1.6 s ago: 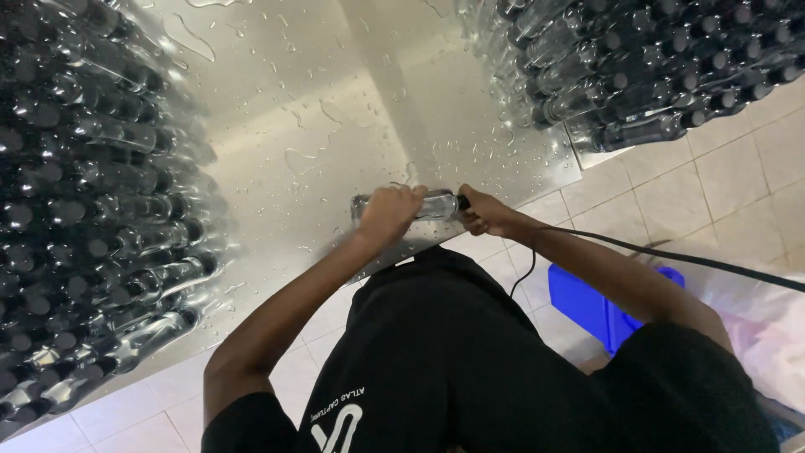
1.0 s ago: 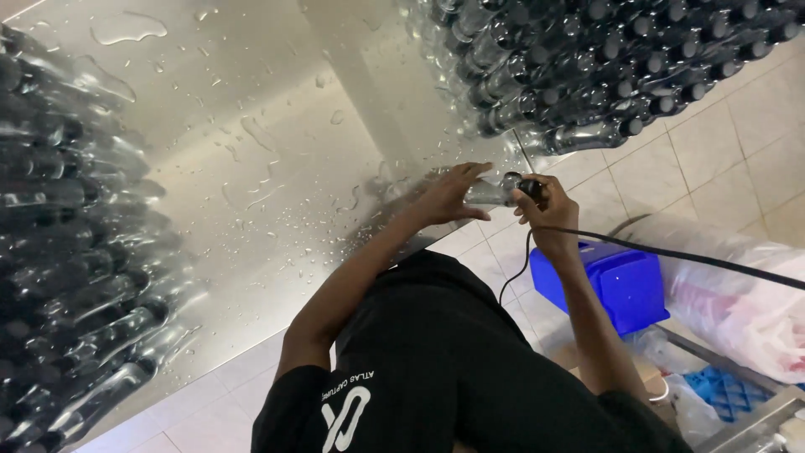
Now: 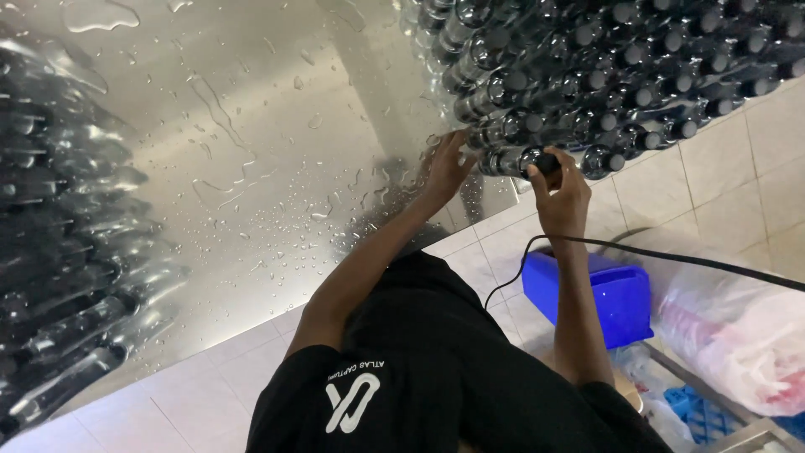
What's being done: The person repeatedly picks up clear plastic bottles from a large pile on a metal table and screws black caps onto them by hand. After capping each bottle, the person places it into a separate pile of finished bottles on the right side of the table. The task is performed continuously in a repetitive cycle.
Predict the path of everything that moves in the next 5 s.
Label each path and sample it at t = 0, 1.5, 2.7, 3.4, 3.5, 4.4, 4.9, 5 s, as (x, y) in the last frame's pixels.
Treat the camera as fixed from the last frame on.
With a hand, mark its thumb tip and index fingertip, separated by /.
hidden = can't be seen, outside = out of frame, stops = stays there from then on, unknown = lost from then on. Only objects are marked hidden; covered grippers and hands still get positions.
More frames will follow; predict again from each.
clear bottle with black cap: (517, 161) hidden (505, 179) stops
clear bottle with black cap: hidden (154, 289) (252, 271) (285, 255) (281, 248) (302, 277) (289, 288) (285, 288)
left hand: (480, 158)/(473, 136) (163, 286)/(157, 277) (265, 293)/(267, 268) (298, 268)/(307, 253) (294, 255)/(304, 247) (303, 305)/(320, 274) (299, 312)/(303, 296) (294, 314)/(299, 300)
right hand: (531, 167)/(550, 150) (296, 265)/(310, 242) (260, 244)/(240, 216) (334, 189)/(378, 198) (345, 193)/(385, 202) (342, 229)/(369, 246) (340, 248)/(362, 258) (337, 248)/(357, 252)

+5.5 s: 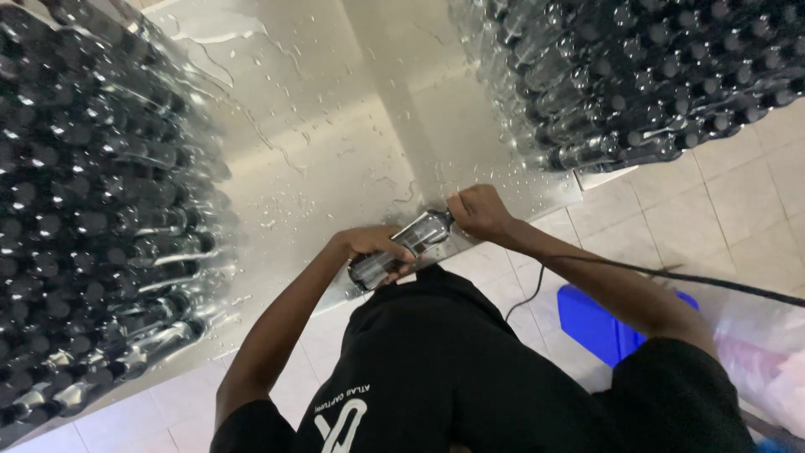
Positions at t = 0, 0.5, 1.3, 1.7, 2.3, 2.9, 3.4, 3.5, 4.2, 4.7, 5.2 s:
clear bottle with black cap: (402, 248) (455, 199) (584, 186) (599, 175) hidden hidden hidden hidden hidden hidden hidden
clear bottle with black cap: hidden hidden hidden hidden hidden (179, 233) (263, 230) (283, 229) (326, 221) (329, 233) (335, 250)
left hand: (417, 258)/(418, 257) (446, 199)/(464, 183) (424, 239)/(417, 210) (417, 240)/(406, 212) (322, 255)/(297, 239) (197, 217)/(170, 246) (264, 229)/(254, 220) (288, 226)/(284, 219) (328, 214)/(333, 211) (339, 242)/(343, 228) (352, 264)/(343, 239)
right hand: (450, 195)/(460, 215) (501, 193)/(501, 208) (609, 181)/(624, 180) (618, 172)/(636, 167) (392, 158)/(383, 121) (365, 243)/(369, 223) (379, 245)/(381, 228) (379, 240)/(383, 224) (390, 223)/(394, 210) (335, 186)/(321, 166) (350, 196)/(388, 206)

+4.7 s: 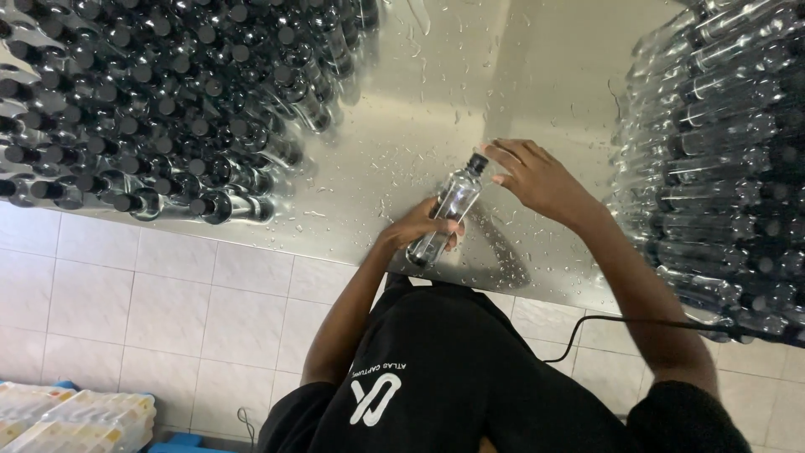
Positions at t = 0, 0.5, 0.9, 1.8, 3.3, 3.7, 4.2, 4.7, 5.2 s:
clear bottle with black cap: (448, 211) (445, 228) (450, 251) (554, 144) outside hidden hidden hidden hidden
clear bottle with black cap: hidden hidden hidden hidden hidden (327, 24) (365, 108) (434, 201) (429, 199)
left hand: (456, 224)/(459, 214) (458, 250)/(455, 224) (452, 282)/(473, 252) (547, 171)/(563, 128) (442, 226)/(437, 200) (397, 227)/(382, 195) (395, 171)/(346, 127) (447, 198)/(451, 199) (442, 199)/(445, 199)
right hand: (493, 177)/(485, 153) (491, 193)/(516, 222) (499, 250)/(510, 216) (611, 136)/(605, 130) outside (321, 4)/outside (372, 96)/(376, 80) (483, 149)/(484, 145) (492, 202)/(490, 199)

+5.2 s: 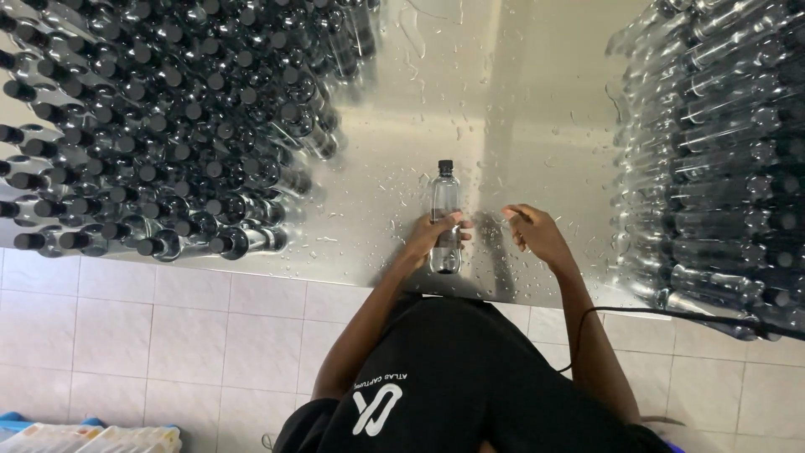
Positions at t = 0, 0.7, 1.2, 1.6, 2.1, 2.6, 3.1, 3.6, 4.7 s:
clear bottle with black cap: (445, 218) (445, 247) (456, 249) (473, 257) (502, 248) (542, 166) (680, 23) (684, 9) hidden
left hand: (458, 217)/(461, 217) (455, 271)/(460, 250) (468, 277)/(470, 252) (499, 293)/(486, 254) (522, 267)/(516, 260) (537, 183)/(546, 152) (490, 232)/(473, 194) (468, 253)/(448, 229) (413, 262)/(399, 235)
right hand: (509, 217)/(506, 214) (488, 219)/(488, 199) (505, 237)/(508, 214) (522, 242)/(534, 233) (565, 212)/(572, 238) (604, 146)/(596, 156) outside outside (390, 35)/(391, 15)

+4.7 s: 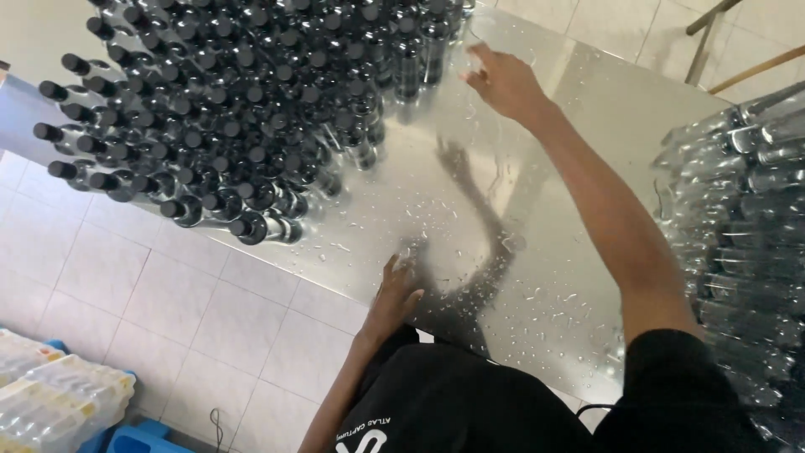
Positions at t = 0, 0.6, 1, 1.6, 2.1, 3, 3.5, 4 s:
clear bottle with black cap: hidden (412, 131) (455, 241) (450, 257) (458, 266) (450, 309) (483, 288) (538, 254)
left hand: (420, 291)/(414, 261) (406, 242)/(381, 204) (473, 257)/(466, 238) (464, 266)/(463, 256) (463, 289)/(465, 267) (441, 339)/(451, 333) (481, 319)/(490, 293) (519, 252)/(551, 243)
right hand: (466, 70)/(472, 51) (421, 111)/(438, 107) (471, 184)/(482, 190) (521, 263)/(522, 266) (510, 246)/(509, 223) (496, 323)/(515, 284) (543, 290)/(550, 298) (602, 262)/(583, 270)

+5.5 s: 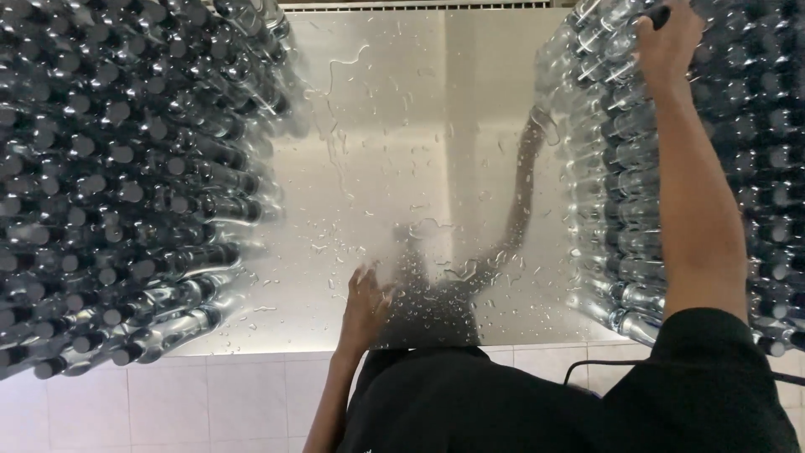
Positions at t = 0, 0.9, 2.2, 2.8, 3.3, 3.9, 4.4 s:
clear bottle with black cap: hidden (203, 219) (361, 272) (362, 275) (363, 278) (352, 286) (348, 289)
left hand: (388, 295)/(377, 264) (316, 310)/(281, 284) (378, 276)/(378, 270) (377, 282)/(377, 273) (384, 309)/(374, 275) (360, 282)/(368, 285) (358, 286)/(367, 290)
right hand: (645, 12)/(654, 18) (193, 221)/(185, 193) (436, 271)/(437, 281) (412, 274)/(419, 270) (409, 268)/(408, 260) (406, 281)/(410, 272) (400, 282)/(406, 274)

